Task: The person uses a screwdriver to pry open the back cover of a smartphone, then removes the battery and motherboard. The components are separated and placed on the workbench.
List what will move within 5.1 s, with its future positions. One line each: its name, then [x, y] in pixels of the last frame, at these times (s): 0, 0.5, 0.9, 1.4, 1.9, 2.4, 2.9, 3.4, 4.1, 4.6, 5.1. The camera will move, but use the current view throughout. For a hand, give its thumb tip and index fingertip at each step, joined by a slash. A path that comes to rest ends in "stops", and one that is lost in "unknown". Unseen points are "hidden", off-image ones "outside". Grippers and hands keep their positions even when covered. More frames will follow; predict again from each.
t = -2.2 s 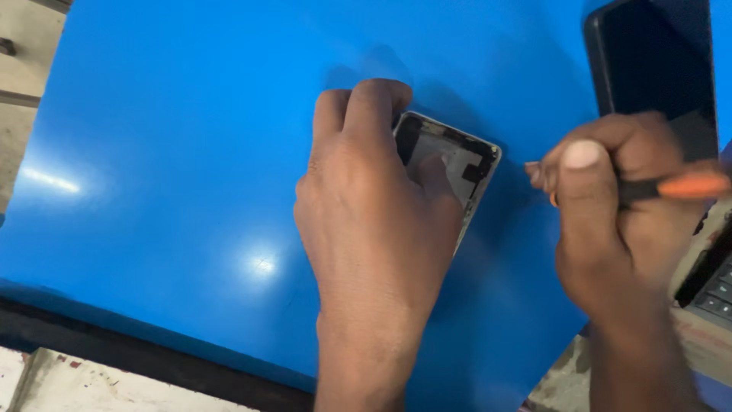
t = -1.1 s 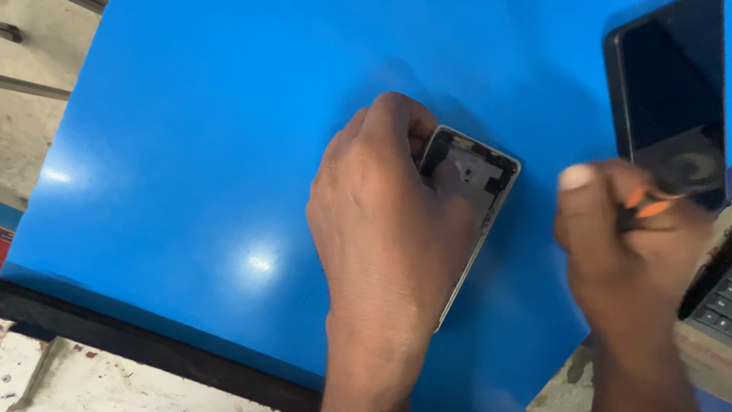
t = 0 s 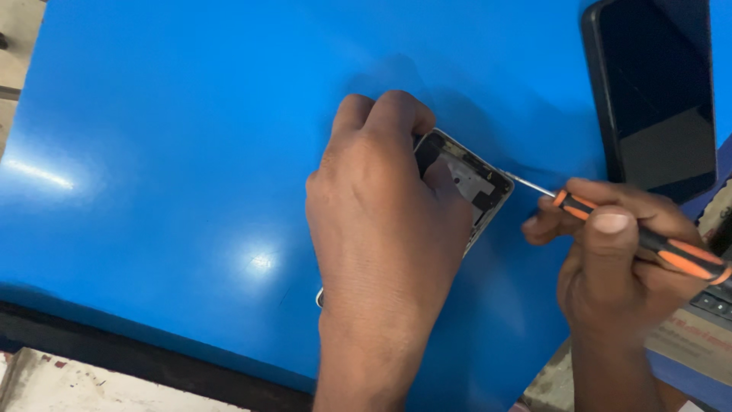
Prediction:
silver phone chassis: [417, 232] [427, 227] [425, 238] [417, 222] [373, 218] [371, 219] [363, 213] [379, 206] [371, 163] [370, 327] outside
orange and black screwdriver: [620, 227] [617, 223] [600, 230] [615, 232] [568, 292] [564, 287] [543, 268] [621, 321] [567, 130] [567, 144] [426, 361]
black smartphone: [652, 97] [652, 97] [652, 97] [652, 97] [652, 97] [652, 97] [652, 97] [652, 97] [552, 66] [512, 111] [353, 205]
left hand: [427, 168]/[419, 128] [428, 162]/[417, 134] [448, 161]/[441, 142] [406, 157]/[410, 126] [424, 159]/[428, 115] [417, 158]/[428, 117] [406, 151]/[413, 122] [391, 142]/[365, 91] [371, 219]/[316, 163] [433, 362]/[331, 337] outside
right hand: [600, 207]/[579, 195] [595, 187]/[561, 197] [602, 199]/[556, 206] [591, 223]/[586, 197] [517, 242]/[551, 235] [508, 234]/[535, 225] [487, 229]/[511, 221] [590, 289]/[551, 259] [516, 131]/[605, 63] [496, 166]/[555, 94] [344, 281]/[321, 177]

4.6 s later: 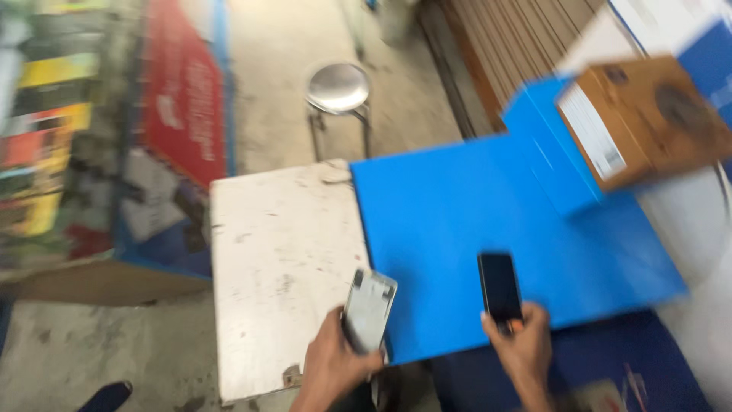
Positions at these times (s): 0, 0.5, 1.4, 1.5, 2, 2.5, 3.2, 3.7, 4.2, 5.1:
silver phone chassis: [368, 311] [271, 365] outside outside outside outside outside outside outside outside
orange and black screwdriver: [515, 325] [378, 352] outside outside outside outside outside outside outside outside
black smartphone: [500, 291] [413, 256] outside outside outside outside outside outside outside outside
left hand: [381, 350]/[342, 306] [280, 364]/[251, 349] outside outside outside outside outside outside outside outside
right hand: [477, 305]/[522, 300] [391, 267]/[418, 231] outside outside outside outside outside outside outside outside

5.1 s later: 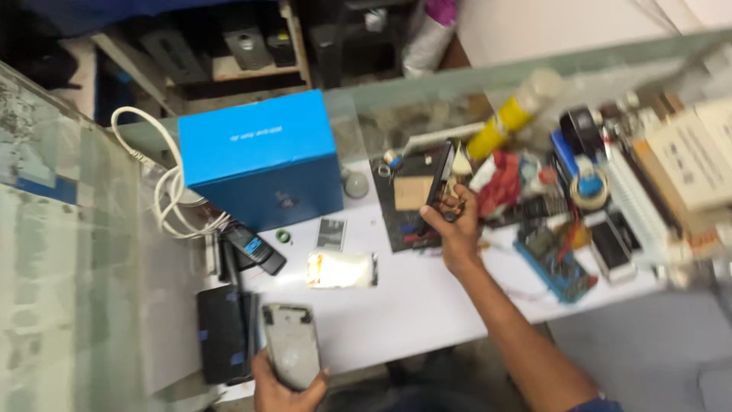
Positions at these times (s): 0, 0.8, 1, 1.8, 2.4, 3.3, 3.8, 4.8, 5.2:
silver phone chassis: [293, 347] [297, 355] [336, 307] [399, 294] stops
orange and black screwdriver: [451, 211] [424, 168] [422, 219] [440, 288] [436, 284] stops
black smartphone: [437, 187] [424, 145] stops
left hand: [327, 363]/[274, 336] [336, 364]/[284, 346] [365, 319]/[325, 310] [414, 311]/[379, 290] outside [408, 359]/[402, 358] unknown
right hand: [414, 193]/[452, 162] [387, 150]/[450, 113] [382, 209]/[411, 183] [443, 324]/[439, 311] [454, 411]/outside [435, 278]/[448, 286] [444, 285]/[456, 294] [420, 280]/[433, 296] [418, 277]/[435, 292]

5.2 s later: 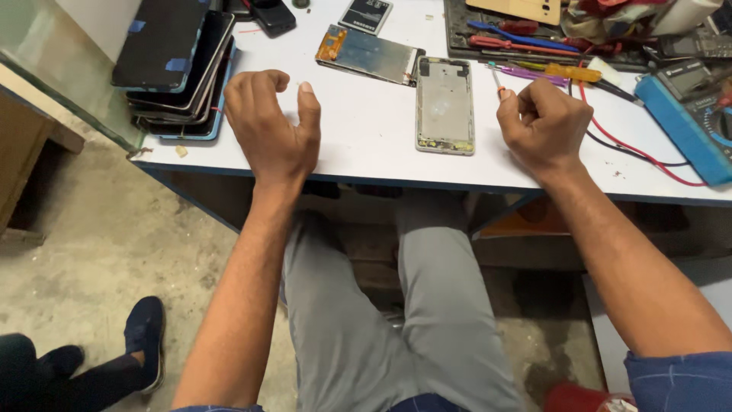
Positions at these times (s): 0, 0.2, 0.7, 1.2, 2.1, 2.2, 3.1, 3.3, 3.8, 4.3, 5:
left hand: [319, 58]/[290, 59] [313, 64]/[289, 69] [302, 79]/[285, 81] [295, 112]/[275, 102] [293, 82]/[272, 78] [293, 78]/[273, 75] [297, 74]/[275, 69] [298, 75]/[277, 71] [302, 74]/[281, 72] [301, 84]/[278, 78] [264, 116]/[241, 106]
right hand: [488, 56]/[507, 92] [494, 56]/[516, 92] [510, 62]/[525, 94] [517, 81]/[528, 109] [519, 53]/[528, 94] [518, 52]/[527, 94] [521, 48]/[528, 92] [522, 48]/[526, 91] [525, 48]/[530, 90] [531, 55]/[535, 97] [523, 112]/[527, 141]

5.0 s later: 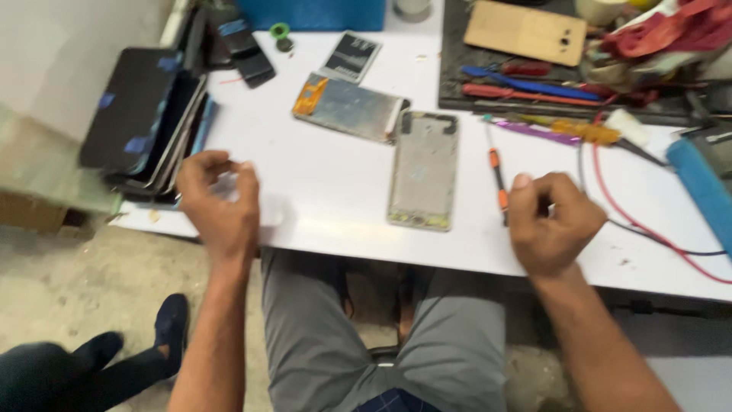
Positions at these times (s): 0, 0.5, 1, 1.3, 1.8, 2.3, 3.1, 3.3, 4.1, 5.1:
phone display panel with orange flex cable: [350, 109] [350, 109] [350, 109] [350, 109] [350, 109] [350, 109] [355, 118] [357, 117] [325, 148] [324, 146]
left hand: [247, 165]/[225, 155] [234, 182]/[218, 177] [261, 168]/[242, 161] [262, 169]/[244, 162] [262, 175]/[243, 170] [283, 179]/[263, 161] [338, 147]/[347, 83] [341, 150]/[350, 82] [327, 185]/[324, 113] [331, 182]/[320, 99]
right hand: [523, 170]/[528, 201] [505, 189]/[525, 186] [537, 155]/[535, 163] [535, 155]/[531, 166] [533, 175]/[529, 184] [541, 176]/[535, 187] [527, 153]/[524, 163] [527, 156]/[524, 170] [491, 148]/[491, 148] [367, 136]/[350, 128]

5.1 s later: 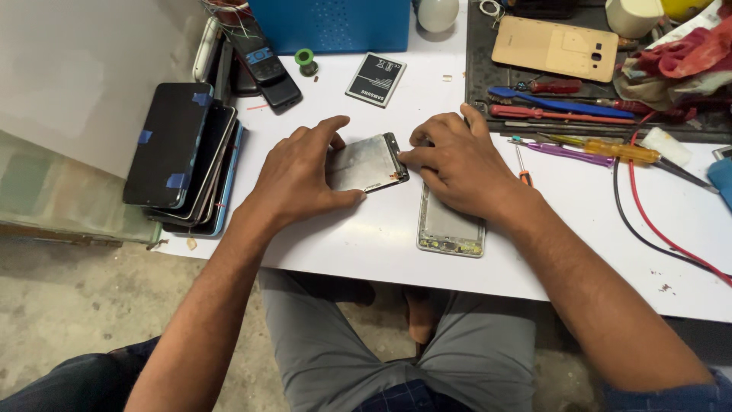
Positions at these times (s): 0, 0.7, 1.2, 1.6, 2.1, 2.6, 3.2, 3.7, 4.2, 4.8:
silver phone chassis: [452, 200] [452, 200] [452, 200] [452, 200] [468, 193] [471, 196] [466, 210] [459, 205] [459, 207] [455, 211]
orange and black screwdriver: [526, 180] [526, 180] [526, 180] [526, 180] [526, 180] [526, 180] [622, 245] [567, 276] [524, 280] [548, 262]
left hand: [356, 201]/[344, 119] [360, 206]/[347, 149] [366, 203]/[349, 146] [413, 227]/[406, 193] [422, 220]/[420, 193] [455, 202]/[464, 185] [472, 221]/[474, 190] [478, 218]/[474, 186] [480, 223]/[475, 190] [480, 228]/[470, 194]
right hand: [394, 159]/[376, 151] [400, 160]/[382, 154] [409, 143]/[389, 127] [533, 155]/[531, 148] [455, 243]/[508, 191] [546, 213]/[572, 192] [688, 222]/[677, 230] [590, 258]/[607, 253] [542, 262]/[567, 255] [569, 248]/[578, 237]

